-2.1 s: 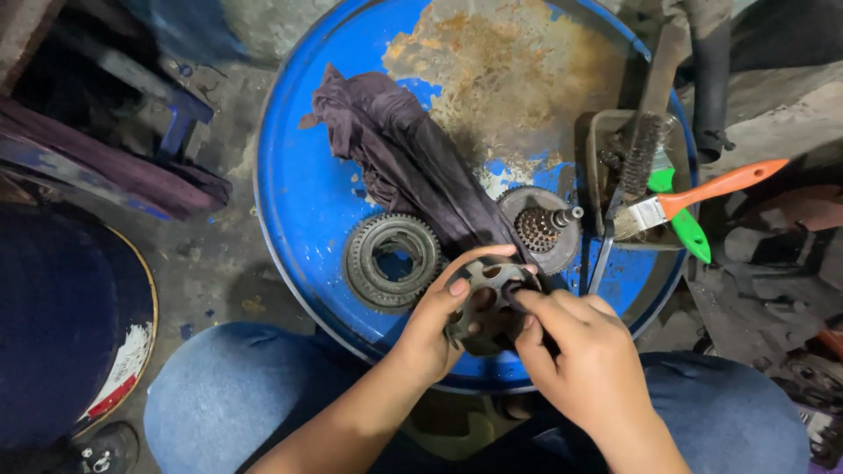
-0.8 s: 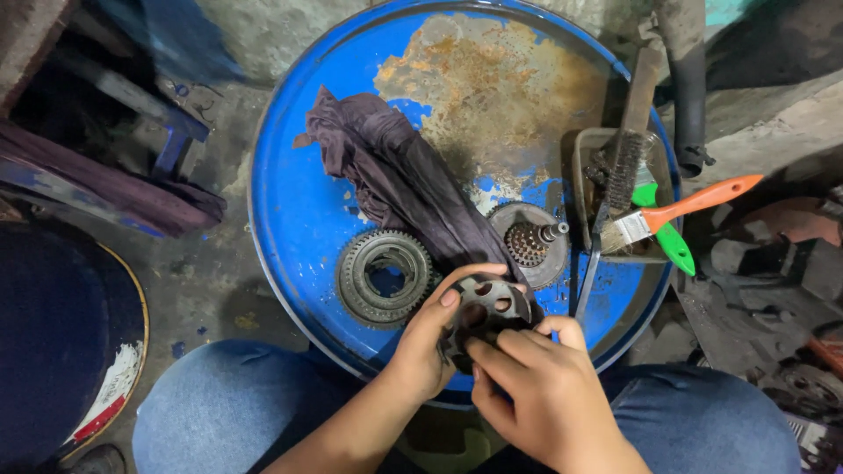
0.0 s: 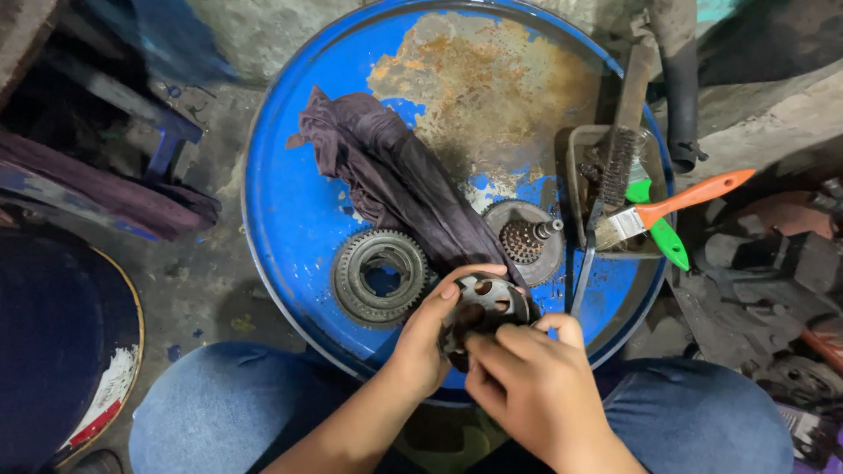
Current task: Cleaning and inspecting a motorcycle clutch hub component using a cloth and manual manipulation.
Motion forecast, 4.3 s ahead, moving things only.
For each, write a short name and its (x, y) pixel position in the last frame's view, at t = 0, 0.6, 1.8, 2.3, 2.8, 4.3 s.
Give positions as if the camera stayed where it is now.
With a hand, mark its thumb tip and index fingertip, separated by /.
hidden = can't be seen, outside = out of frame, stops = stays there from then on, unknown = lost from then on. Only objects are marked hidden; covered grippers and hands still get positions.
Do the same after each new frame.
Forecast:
right hand: (480, 352)/(467, 350) (471, 361)/(468, 377) (453, 377)/(453, 365) (467, 358)/(478, 381) (474, 349)/(469, 352) (502, 322)/(498, 296)

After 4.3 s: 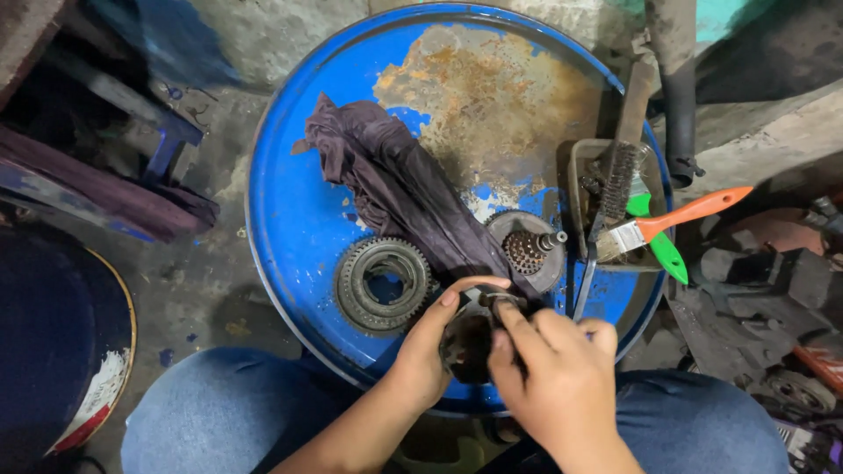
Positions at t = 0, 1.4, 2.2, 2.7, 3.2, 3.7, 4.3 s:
left hand: (456, 293)/(503, 288) (467, 297)/(502, 285) (464, 298)/(499, 282) (461, 294)/(498, 283) (466, 299)/(500, 283) (474, 307)/(505, 285) (473, 306)/(504, 284)
right hand: (503, 331)/(499, 304) (506, 341)/(503, 302) (511, 338)/(505, 304) (507, 350)/(494, 312) (507, 344)/(496, 312) (499, 350)/(498, 302) (509, 339)/(511, 309)

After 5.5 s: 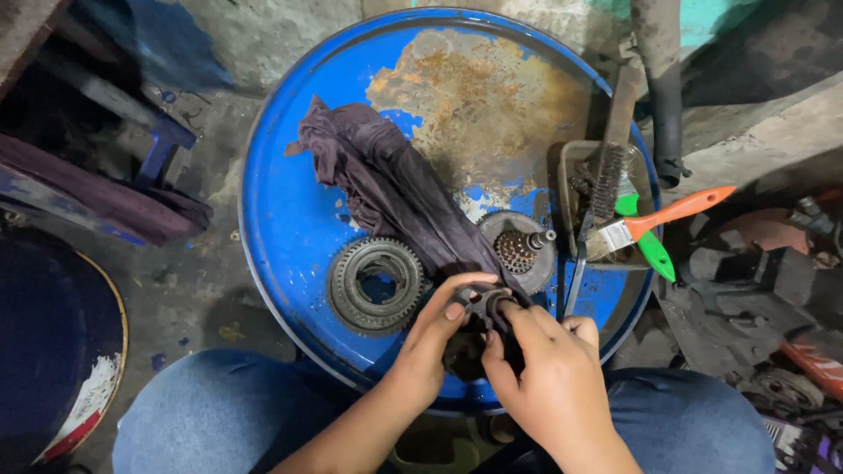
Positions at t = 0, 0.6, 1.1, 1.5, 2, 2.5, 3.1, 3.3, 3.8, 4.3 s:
left hand: (461, 303)/(496, 282) (463, 303)/(497, 283) (460, 300)/(494, 281) (462, 300)/(492, 282) (463, 301)/(493, 281) (440, 292)/(492, 279) (440, 286)/(492, 279) (441, 287)/(491, 278) (441, 287)/(492, 281) (438, 280)/(488, 278)
right hand: (495, 335)/(500, 308) (490, 342)/(486, 306) (502, 339)/(499, 308) (496, 338)/(498, 299) (493, 342)/(494, 298) (500, 334)/(507, 296) (491, 346)/(465, 323) (502, 343)/(469, 322) (487, 354)/(462, 333) (474, 373)/(452, 368)

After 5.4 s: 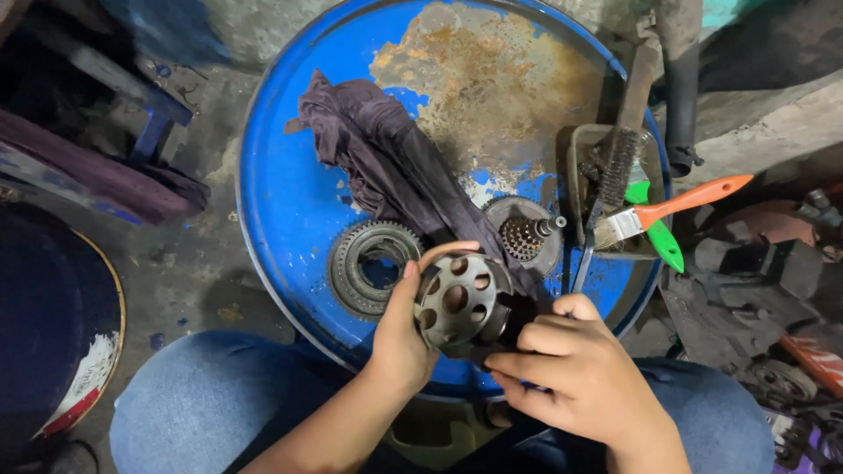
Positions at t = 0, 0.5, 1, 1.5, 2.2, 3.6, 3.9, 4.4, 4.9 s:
round metal clutch hub with holes: (461, 302) (444, 296) (440, 296) (437, 297) (435, 294) (461, 319) (468, 328) stops
left hand: (410, 261)/(470, 250) (382, 269)/(445, 239) (381, 262)/(447, 243) (381, 260)/(446, 242) (377, 256)/(446, 241) (421, 264)/(491, 269) (440, 270)/(501, 284) (432, 269)/(495, 279) (445, 274)/(502, 286)
right hand: (491, 369)/(488, 366) (481, 367)/(478, 358) (501, 360)/(490, 344) (512, 348)/(498, 327) (518, 356)/(513, 341) (537, 341)/(529, 328) (532, 341)/(530, 330) (525, 346)/(521, 339) (538, 344)/(534, 339)

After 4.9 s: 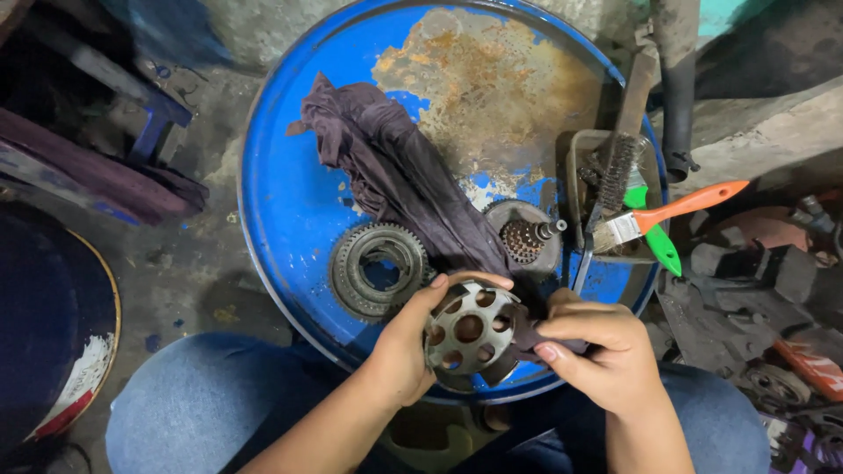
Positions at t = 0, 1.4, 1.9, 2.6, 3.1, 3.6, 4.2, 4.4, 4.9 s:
round metal clutch hub with holes: (472, 330) (491, 341) (492, 335) (489, 330) stops
left hand: (446, 275)/(503, 287) (475, 301)/(520, 304) (471, 294)/(516, 295) (468, 293)/(511, 290) (469, 292)/(508, 288) stops
right hand: (539, 345)/(534, 340) (531, 335)/(526, 325) (497, 359)/(498, 351) (484, 353)/(481, 343) (507, 324)/(501, 313) (481, 348)/(481, 340) (491, 335)/(489, 328) (501, 325)/(497, 313) (482, 343)/(481, 339)

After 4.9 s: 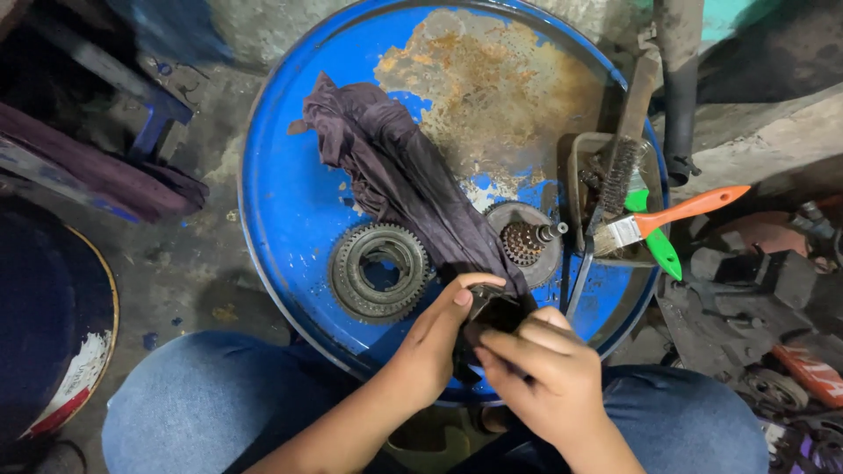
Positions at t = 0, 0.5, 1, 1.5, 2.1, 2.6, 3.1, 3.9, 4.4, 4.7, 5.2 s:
right hand: (481, 345)/(480, 341) (501, 323)/(497, 317) (495, 336)/(495, 328) (483, 351)/(487, 346) (511, 322)/(505, 310) (504, 341)/(496, 325) (488, 361)/(484, 360) (493, 343)/(487, 338) (485, 347)/(481, 336) (501, 333)/(494, 326) (504, 326)/(498, 320)

